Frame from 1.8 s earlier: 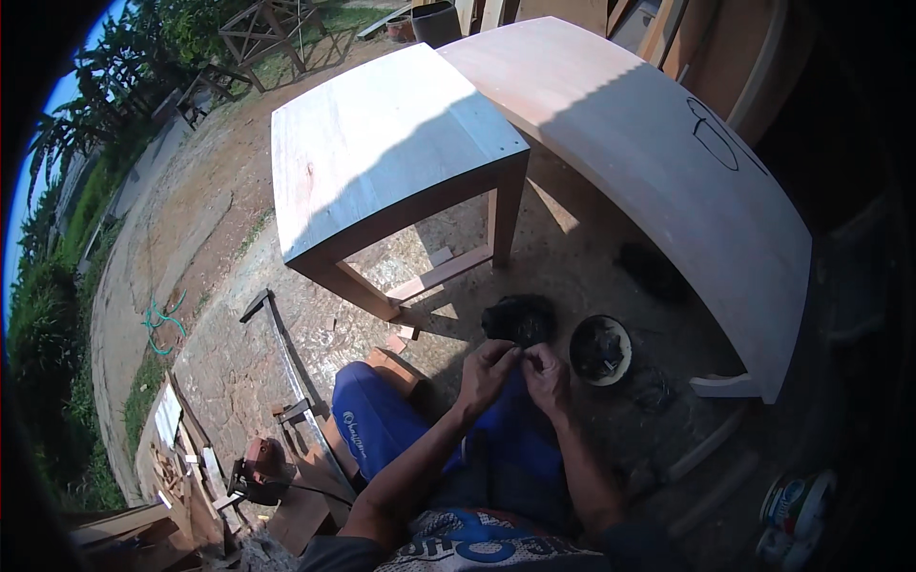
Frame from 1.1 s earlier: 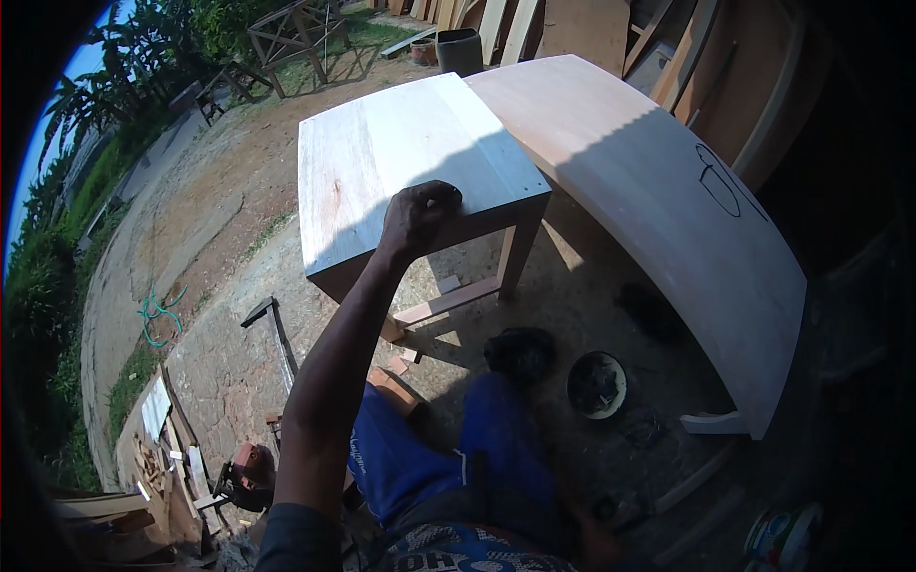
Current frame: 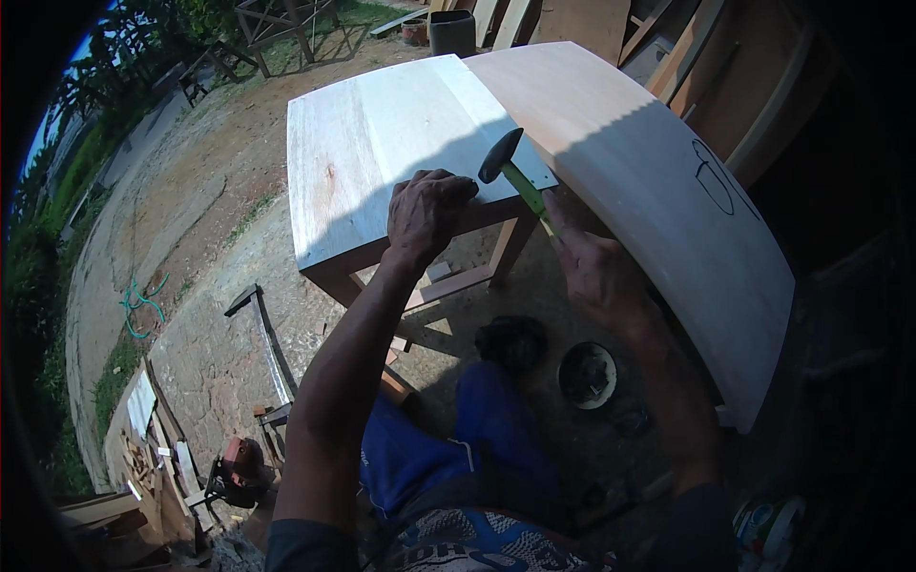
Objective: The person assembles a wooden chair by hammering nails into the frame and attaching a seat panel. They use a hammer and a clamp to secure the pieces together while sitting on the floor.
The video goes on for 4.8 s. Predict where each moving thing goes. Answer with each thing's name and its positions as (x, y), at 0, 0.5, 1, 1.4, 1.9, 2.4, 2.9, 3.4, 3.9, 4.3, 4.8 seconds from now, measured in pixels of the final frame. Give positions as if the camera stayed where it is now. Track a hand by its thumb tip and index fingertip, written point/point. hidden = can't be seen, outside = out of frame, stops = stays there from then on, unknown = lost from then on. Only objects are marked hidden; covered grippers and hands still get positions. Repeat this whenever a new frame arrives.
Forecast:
hammer with green handle: (524, 187) (518, 156) (507, 192) (534, 179) (538, 186) (546, 120) (703, 136) (498, 202) (505, 198) (506, 178) (503, 190)
left hand: (467, 197)/(471, 190) (469, 200)/(470, 191) (468, 204)/(468, 194) (471, 211)/(460, 175) (454, 219)/(456, 178) (446, 219)/(448, 176) (450, 215)/(455, 172) (446, 214)/(451, 175) (446, 221)/(453, 179) (439, 216)/(444, 177) (366, 251)/(385, 206)
right hand: (561, 244)/(554, 188) (553, 225)/(541, 168) (550, 235)/(535, 185) (565, 234)/(556, 184) (563, 233)/(559, 181) (575, 195)/(582, 125) (598, 197)/(614, 138) (545, 237)/(529, 183) (545, 232)/(528, 182) (502, 185)/(499, 168) (509, 345)/(514, 340)

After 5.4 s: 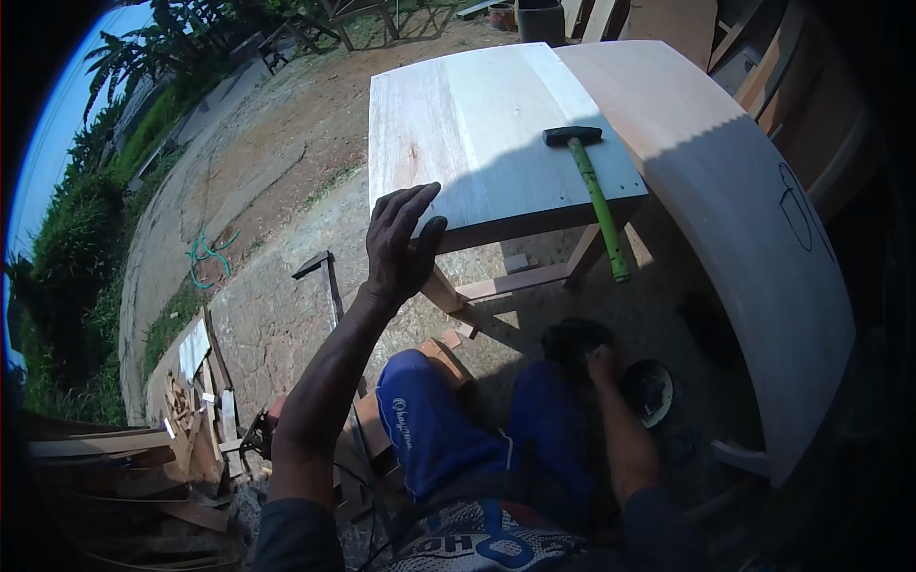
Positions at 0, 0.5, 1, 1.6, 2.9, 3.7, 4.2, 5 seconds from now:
hammer with green handle: (594, 193) (594, 193) (588, 180) (592, 161) (514, 158) (517, 149) (652, 68) (511, 197)
small metal nail: hidden (540, 329) (457, 206) (471, 206) (472, 211) (465, 211) (465, 211) (472, 207)
left hand: (447, 226)/(445, 195) (532, 333)/(537, 321) (453, 210)/(456, 202) (463, 209)/(466, 202) (464, 216)/(470, 206) (456, 235)/(442, 180) (445, 239)/(433, 187) (465, 210)/(470, 202)
right hand: (588, 350)/(593, 353) (539, 337)/(544, 338) (594, 223)/(602, 195) (593, 196)/(590, 177) (545, 237)/(527, 175) (562, 219)/(552, 143) (610, 191)/(627, 89) (547, 250)/(530, 189)

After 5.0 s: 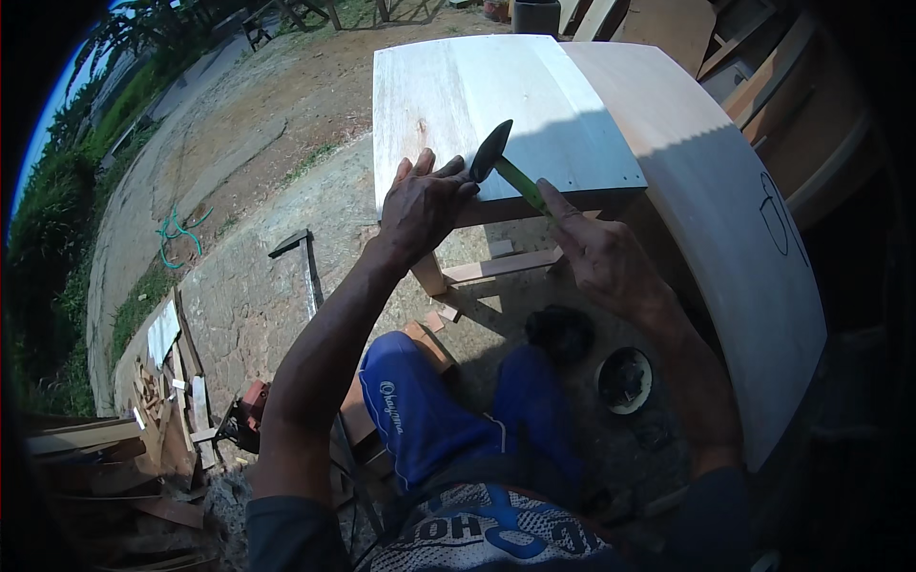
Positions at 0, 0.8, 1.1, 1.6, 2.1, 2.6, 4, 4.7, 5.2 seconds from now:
small wooden chair frame with seat panel: (498, 147) (498, 147) (498, 147) (498, 147) (498, 147) (498, 147) (506, 139) (493, 105) (727, 125)
hammer with green handle: (521, 182) (539, 124) (526, 181) (628, 72) (512, 197) (577, 226) hidden hidden hidden
left hand: (469, 192)/(472, 185) (461, 217)/(445, 156) (455, 212)/(448, 159) (443, 208)/(445, 159) (451, 206)/(451, 159) (462, 219)/(446, 160) (393, 122)/(400, 129) (329, 58)/(338, 53) (754, 472)/(817, 417)
right hand: (557, 233)/(547, 174) (579, 196)/(575, 130) (574, 221)/(557, 167) (593, 189)/(603, 115) (568, 227)/(542, 166) (585, 285)/(594, 234) (603, 107)/(604, 122) (658, 149)/(639, 165) (718, 260)/(705, 225)

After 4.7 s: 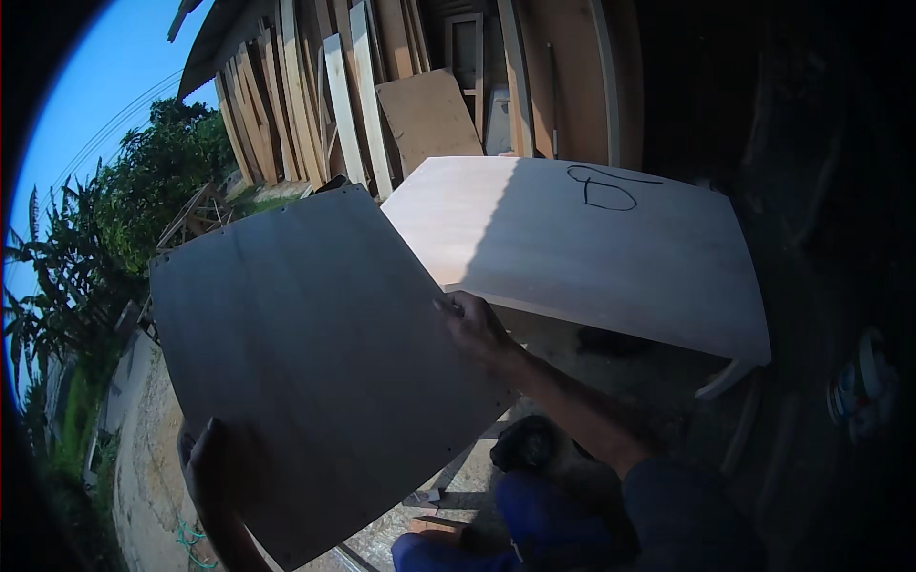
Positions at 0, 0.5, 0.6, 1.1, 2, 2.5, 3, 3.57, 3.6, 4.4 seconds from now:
small wooden chair frame with seat panel: (322, 372) (455, 248) (507, 258) (633, 301) (655, 328) (672, 331) (650, 313) (644, 257) (644, 256) (640, 246)
left hand: (215, 422)/(217, 408) (495, 556)/(463, 531) (568, 546)/(575, 522) (624, 457)/(652, 428) (646, 436)/(682, 419) (661, 438)/(696, 419) (633, 412)/(662, 383) (529, 478)/(531, 451) (517, 483)/(519, 457) (365, 540)/(343, 528)
right hand: (440, 300)/(446, 314) (554, 318)/(526, 303) (584, 317)/(558, 299) (634, 455)/(636, 435) (661, 463)/(660, 448) (680, 427)/(674, 408) (663, 418)/(656, 402) (669, 330)/(650, 341) (669, 325)/(650, 338) (717, 458)/(741, 455)

